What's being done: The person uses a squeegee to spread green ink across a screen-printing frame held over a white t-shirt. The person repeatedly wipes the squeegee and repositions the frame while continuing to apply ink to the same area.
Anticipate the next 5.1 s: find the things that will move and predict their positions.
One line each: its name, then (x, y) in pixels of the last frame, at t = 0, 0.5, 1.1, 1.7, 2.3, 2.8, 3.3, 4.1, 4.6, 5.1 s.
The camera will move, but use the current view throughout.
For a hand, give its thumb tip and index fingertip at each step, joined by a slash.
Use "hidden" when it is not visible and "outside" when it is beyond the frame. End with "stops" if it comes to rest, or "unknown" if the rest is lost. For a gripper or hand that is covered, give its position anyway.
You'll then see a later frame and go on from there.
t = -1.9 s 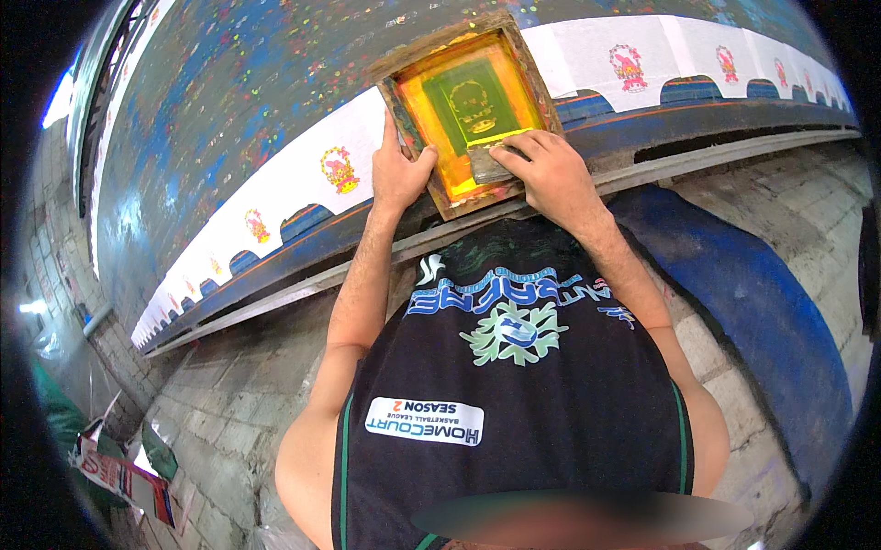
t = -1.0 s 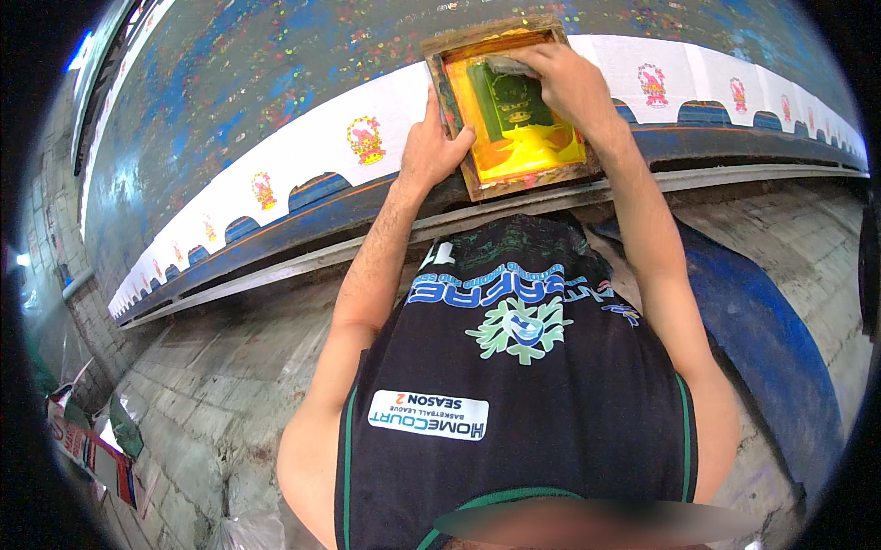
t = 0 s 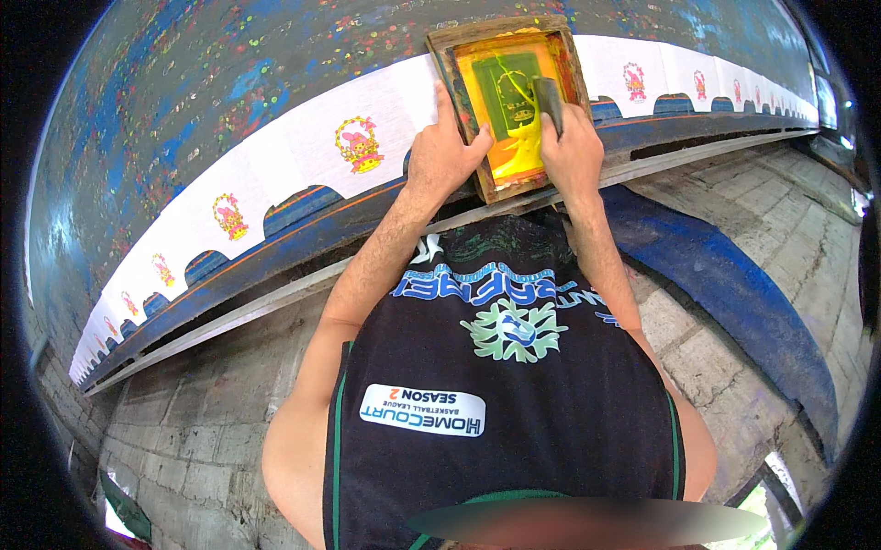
wooden screen-printing frame: (511, 106) (408, 187) (430, 222) (647, 272) (736, 273) (784, 219) (805, 196) (812, 191) (812, 198) (807, 200)
small gray squeegee: (549, 103) (376, 168) (427, 192) (648, 314) (748, 261) (791, 252) (810, 219) (820, 209) (816, 218) (813, 182)
left hand: (493, 130)/(433, 84) (368, 216)/(322, 174) (348, 248)/(307, 201) (614, 281)/(579, 251) (723, 288)/(703, 259) (778, 238)/(776, 200) (803, 207)/(803, 183) (812, 202)/(812, 179) (810, 207)/(809, 182) (803, 208)/(801, 181)
right hand: (553, 118)/(556, 102) (411, 179)/(375, 158) (487, 190)/(423, 169) (662, 310)/(648, 299) (758, 266)/(751, 255) (792, 256)/(794, 247) (811, 222)/(813, 215) (821, 207)/(820, 204) (818, 217)/(817, 214) (816, 187)/(815, 180)

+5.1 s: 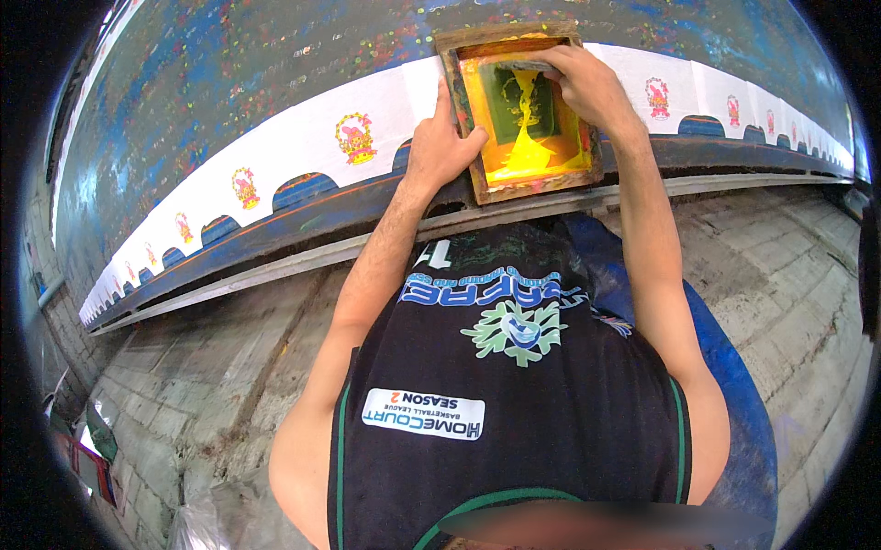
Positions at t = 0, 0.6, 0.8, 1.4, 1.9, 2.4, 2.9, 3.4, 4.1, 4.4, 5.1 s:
wooden screen-printing frame: (519, 113) (537, 107) (670, 98) (754, 115) (755, 120) (736, 119) (732, 121) (751, 124) (781, 128) stops
small gray squeegee: (526, 65) (561, 151) (690, 141) (773, 142) (764, 100) (744, 145) (739, 126) (763, 155) (795, 152) (797, 164) (791, 163)
left hand: (478, 131)/(437, 77) (512, 120)/(471, 61) (644, 116)/(619, 57) (749, 125)/(737, 83) (748, 128)/(731, 84) (723, 124)/(699, 77) (718, 127)/(692, 79) (745, 131)/(727, 84) (778, 138)/(767, 100) stops
right hand: (560, 74)/(534, 57) (603, 161)/(584, 139) (701, 156)/(693, 135) (775, 159)/(775, 143) (772, 111)/(766, 96) (758, 149)/(749, 135) (753, 134)/(743, 118) (772, 164)/(769, 150) (797, 164)/(797, 150) (800, 165)/(797, 155) (797, 165)/(793, 156)

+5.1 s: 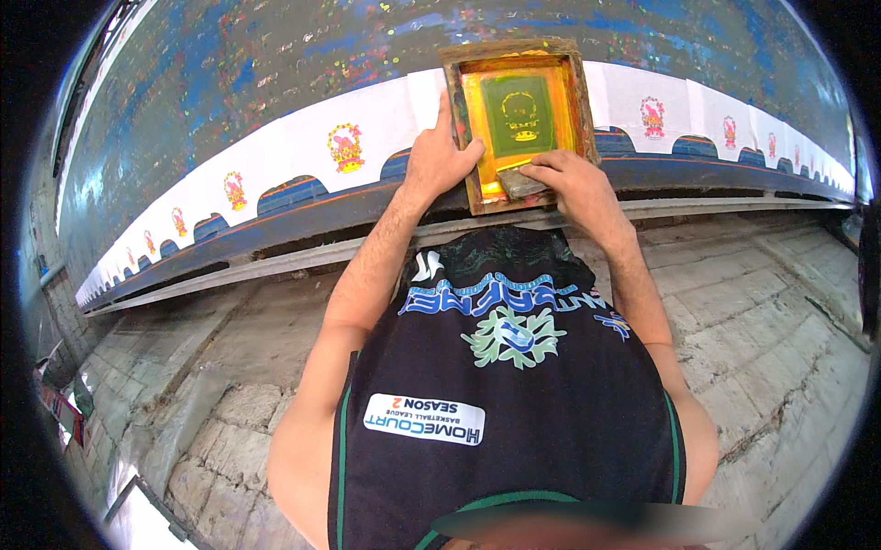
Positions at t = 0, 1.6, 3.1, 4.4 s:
wooden screen-printing frame: (520, 124) (573, 112) (601, 121) (619, 112)
small gray squeegee: (523, 179) (596, 160) (612, 92) (638, 154)
left hand: (478, 141)/(439, 90) (532, 132)/(499, 74) (565, 130)/(528, 77) (587, 126)/(550, 67)
right hand: (560, 178)/(530, 163) (616, 173)/(602, 150) (634, 105)/(612, 86) (656, 168)/(645, 145)

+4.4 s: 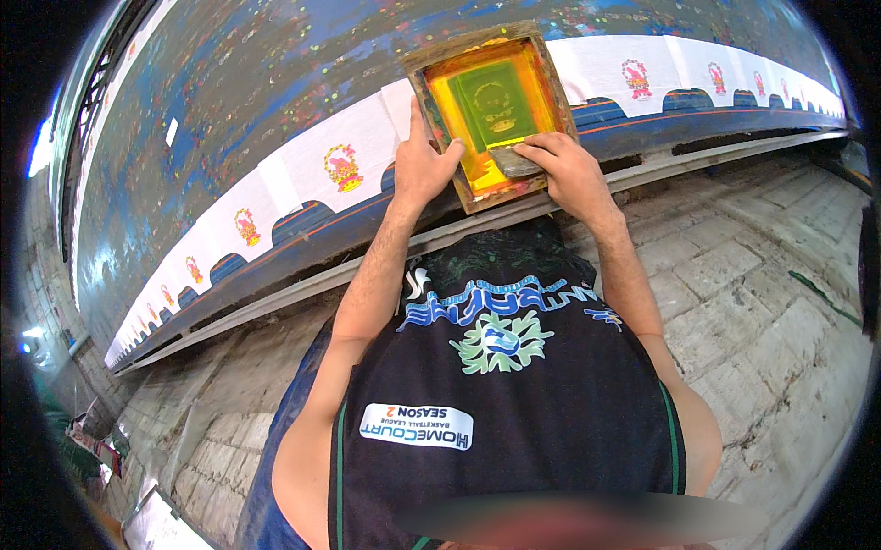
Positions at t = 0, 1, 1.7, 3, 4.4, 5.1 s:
wooden screen-printing frame: (493, 115) (503, 123) (528, 113) (511, 100) (564, 113) (547, 111)
small gray squeegee: (516, 158) (503, 137) (535, 95) (531, 138) (561, 65) (578, 153)
left hand: (456, 144)/(406, 98) (470, 149)/(421, 105) (497, 135)/(449, 92) (475, 125)/(435, 78) (532, 137)/(484, 93) (516, 141)/(464, 87)
right hand: (545, 166)/(521, 145) (541, 133)/(508, 122) (567, 101)/(538, 88) (560, 157)/(537, 132) (590, 71)/(566, 56) (612, 160)/(586, 142)

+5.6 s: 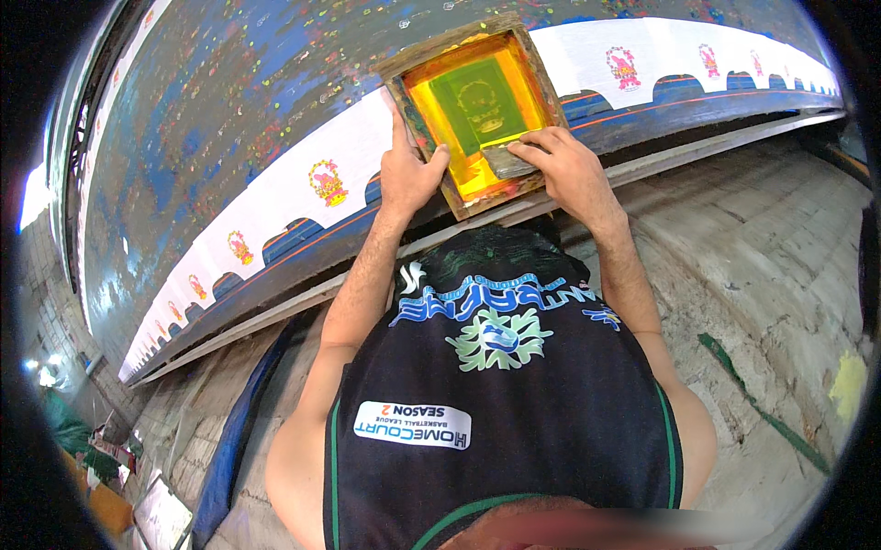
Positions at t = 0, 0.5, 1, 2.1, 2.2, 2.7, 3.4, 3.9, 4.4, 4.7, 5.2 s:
wooden screen-printing frame: (472, 115) (461, 122) (477, 117) (499, 127) (497, 123) (528, 96) (513, 101) (549, 94) (572, 95) (571, 100) (527, 88)
small gray squeegee: (509, 158) (477, 170) (485, 142) (524, 168) (523, 166) (560, 139) (504, 70) (567, 144) (567, 64) (598, 140) (561, 135)
left hand: (440, 149)/(395, 101) (425, 155)/(386, 108) (447, 148)/(405, 106) (466, 154)/(411, 111) (463, 154)/(408, 109) (496, 127)/(443, 81) (477, 129)/(436, 83) (515, 116)/(471, 70) (541, 117)/(487, 69) (538, 121)/(489, 72) (493, 124)/(439, 76)
right hand: (542, 164)/(515, 145) (505, 167)/(477, 151) (518, 136)/(488, 126) (560, 171)/(529, 155) (561, 171)/(529, 154) (592, 147)/(566, 128) (540, 77)/(510, 66) (599, 137)/(569, 128) (597, 66)/(574, 55) (624, 143)/(600, 126) (595, 141)/(567, 122)

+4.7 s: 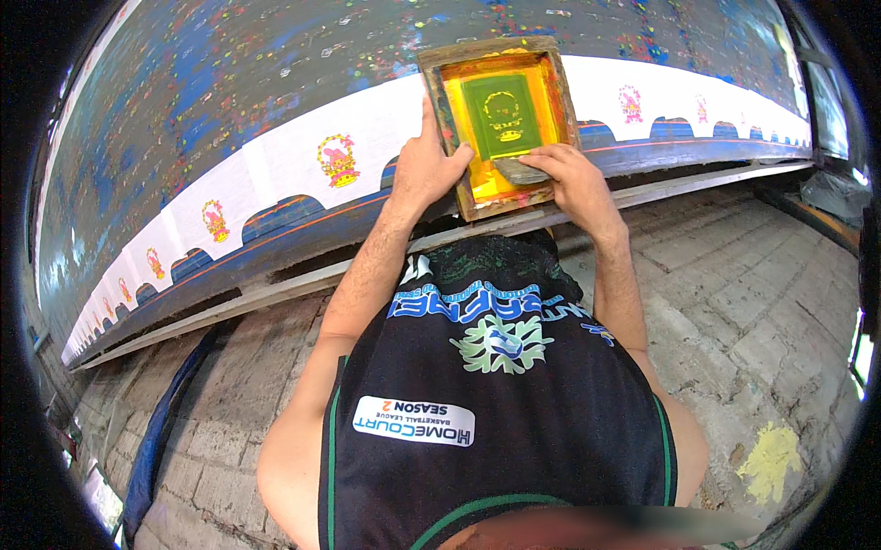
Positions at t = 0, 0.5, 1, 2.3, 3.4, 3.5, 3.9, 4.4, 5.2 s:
wooden screen-printing frame: (500, 126) (455, 112) (480, 109) (527, 106) (530, 96) (535, 94) (521, 93) (517, 100) (562, 112)
small gray squeegee: (522, 169) (480, 162) (506, 150) (527, 68) (554, 143) (561, 141) (553, 131) (524, 104) (567, 82)
left hand: (462, 146)/(420, 93) (413, 147)/(368, 94) (440, 136)/(400, 82) (490, 124)/(449, 74) (494, 123)/(453, 61) (501, 119)/(458, 61) (485, 118)/(460, 63) (476, 121)/(451, 68) (530, 131)/(481, 86)
right hand: (551, 174)/(526, 155) (516, 170)/(487, 150) (533, 170)/(517, 142) (561, 76)/(531, 61) (580, 158)/(556, 136) (589, 154)/(567, 132) (579, 153)/(563, 126) (550, 109)/(526, 98) (594, 91)/(563, 77)

